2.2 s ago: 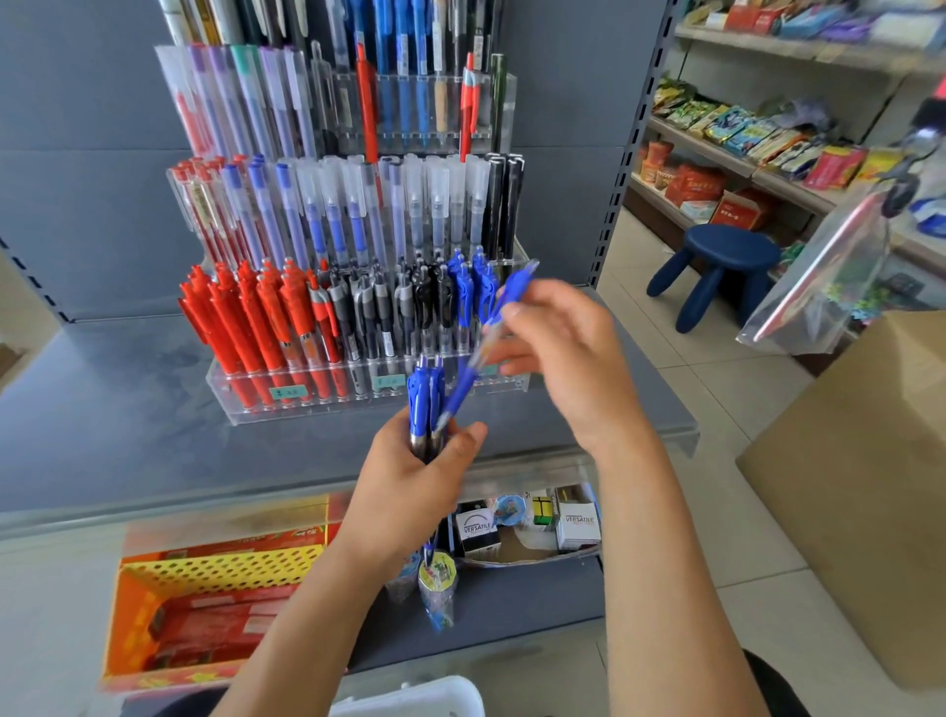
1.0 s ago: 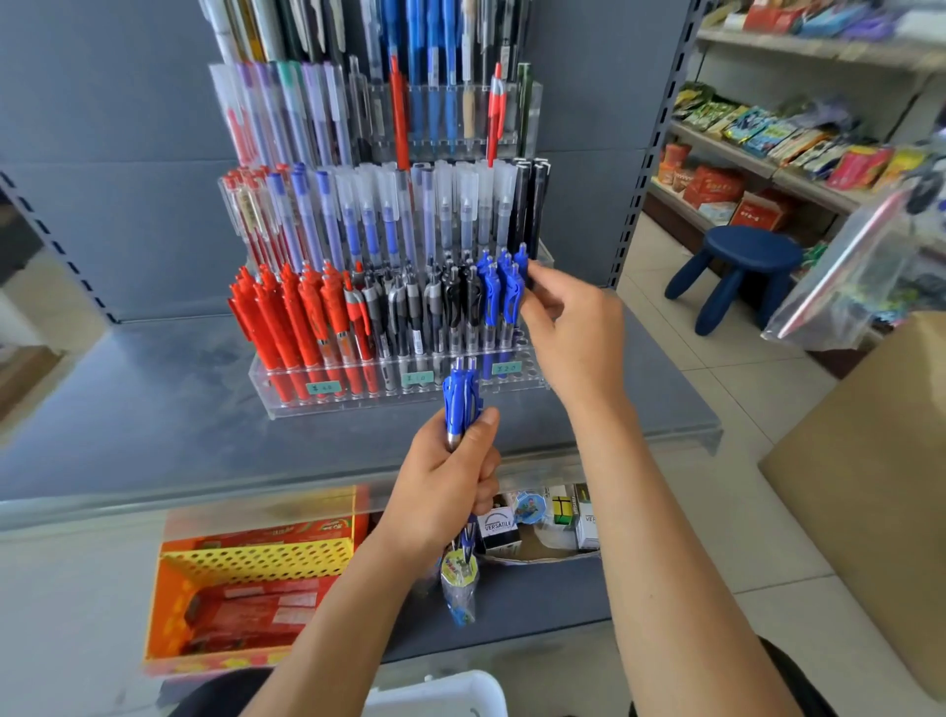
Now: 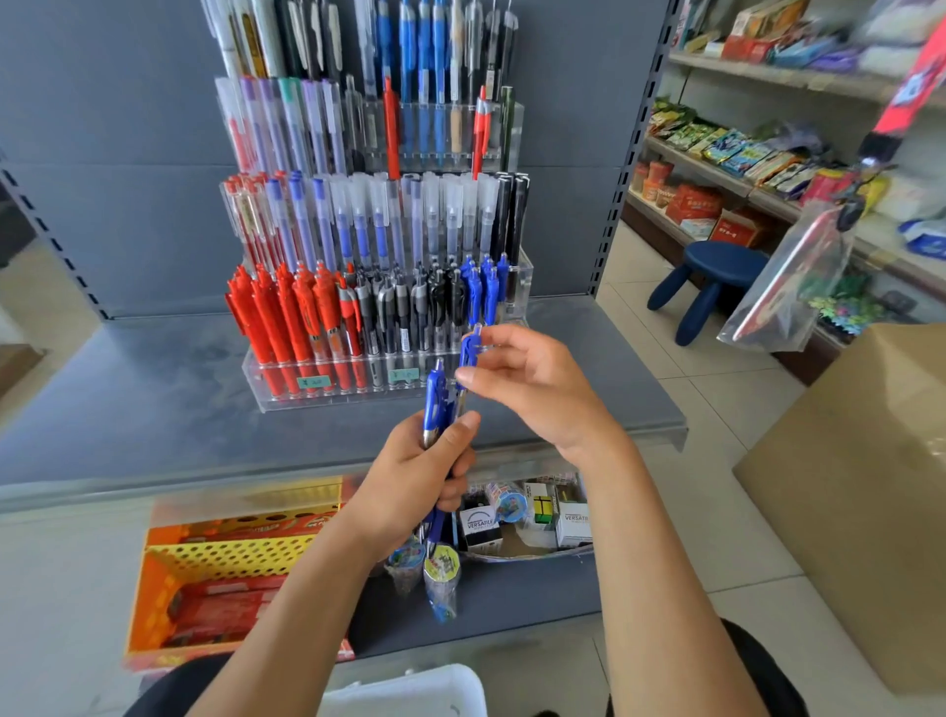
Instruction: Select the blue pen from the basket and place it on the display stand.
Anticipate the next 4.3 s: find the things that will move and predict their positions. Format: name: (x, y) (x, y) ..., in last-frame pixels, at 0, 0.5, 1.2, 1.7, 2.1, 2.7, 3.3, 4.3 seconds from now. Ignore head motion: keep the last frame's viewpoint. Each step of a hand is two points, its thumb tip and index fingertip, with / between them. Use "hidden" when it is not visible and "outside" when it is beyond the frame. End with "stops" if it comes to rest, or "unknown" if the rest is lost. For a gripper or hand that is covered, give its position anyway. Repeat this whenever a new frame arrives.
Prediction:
bunch of blue pens: (438, 429) (468, 419) (470, 417) (455, 425) (439, 427) (449, 426) (458, 414) (456, 425)
blue retractable pen: (461, 381) (528, 292) (515, 293) (503, 303) hidden hidden hidden hidden
blue retractable pen: hidden hidden hidden hidden hidden (484, 381) (520, 290) hidden
left hand: (475, 415)/(457, 444) (496, 411)/(497, 435) (497, 412)/(500, 436) (479, 419)/(489, 443) (469, 411)/(495, 429) (479, 408)/(503, 413) (480, 402)/(502, 415) (490, 410)/(512, 435)
right hand: (461, 371)/(464, 344) (548, 270)/(569, 234) (525, 277)/(541, 240) (505, 310)/(513, 258) (458, 394)/(463, 414) (487, 355)/(490, 316) (536, 276)/(545, 231) (471, 383)/(471, 409)

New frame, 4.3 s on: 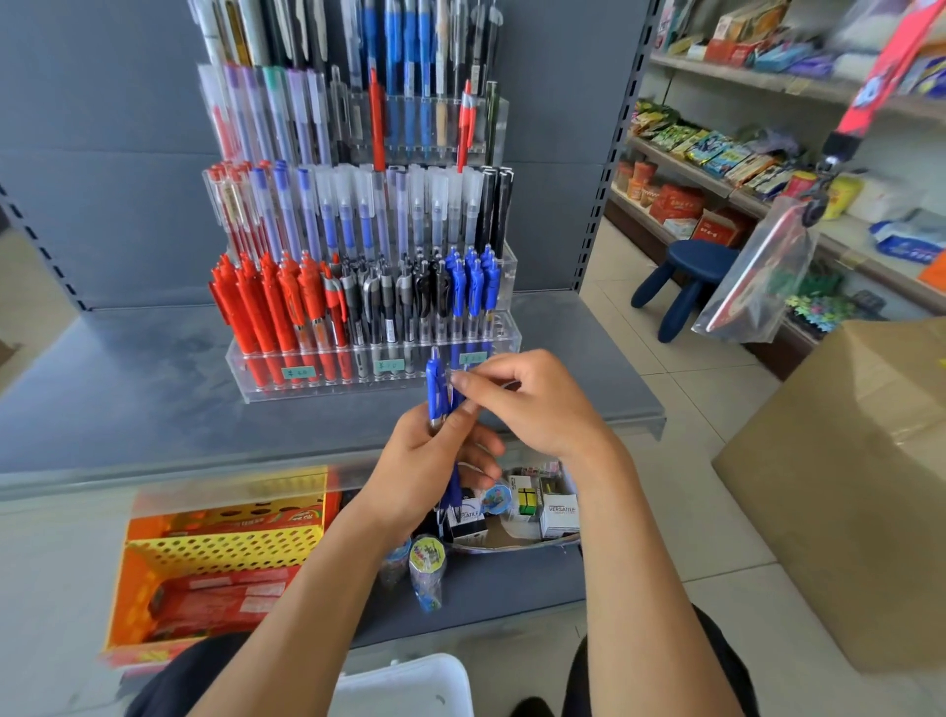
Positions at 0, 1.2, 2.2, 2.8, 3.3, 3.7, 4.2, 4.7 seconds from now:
bunch of blue pens: (440, 414) (469, 403) (444, 419) hidden hidden hidden hidden hidden
blue retractable pen: hidden hidden (456, 424) (460, 411) (537, 278) (526, 270) (504, 298) (505, 300)
left hand: (474, 399)/(495, 423) (491, 402)/(501, 415) (468, 422)/(497, 432) (472, 418)/(488, 439) (464, 415)/(494, 423) (465, 422)/(491, 425) (464, 422)/(490, 425) (464, 416)/(475, 439)
right hand: (455, 372)/(455, 398) (499, 283)/(492, 256) (460, 381)/(455, 387) (457, 369)/(458, 371) (538, 278)/(549, 255) (532, 270)/(542, 244) (505, 297)/(506, 288) (435, 384)/(451, 394)

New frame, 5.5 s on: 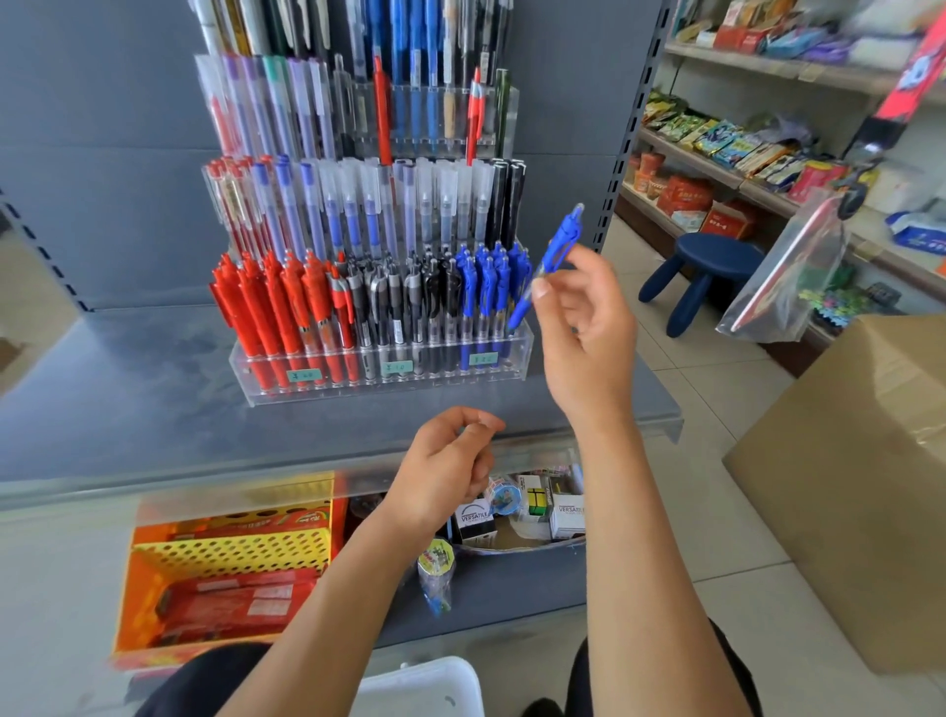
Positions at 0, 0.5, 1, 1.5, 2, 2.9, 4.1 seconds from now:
blue retractable pen: (542, 272) (535, 283) (519, 302) (520, 302) (520, 302) (521, 302) (502, 300)
clear tiered pen display stand: (374, 234) (374, 234) (374, 234) (374, 234) (372, 227) (360, 222) (352, 222)
left hand: (477, 425)/(496, 431) (469, 412)/(499, 433) (470, 411)/(498, 434) (468, 415)/(493, 435) (318, 387)/(261, 354) (273, 384)/(261, 339) (250, 380)/(235, 356)
right hand: (542, 284)/(549, 253) (538, 286)/(544, 260) (518, 310)/(521, 299) (515, 326)/(538, 310) (487, 350)/(537, 318) (457, 361)/(501, 323) (459, 366)/(502, 324)

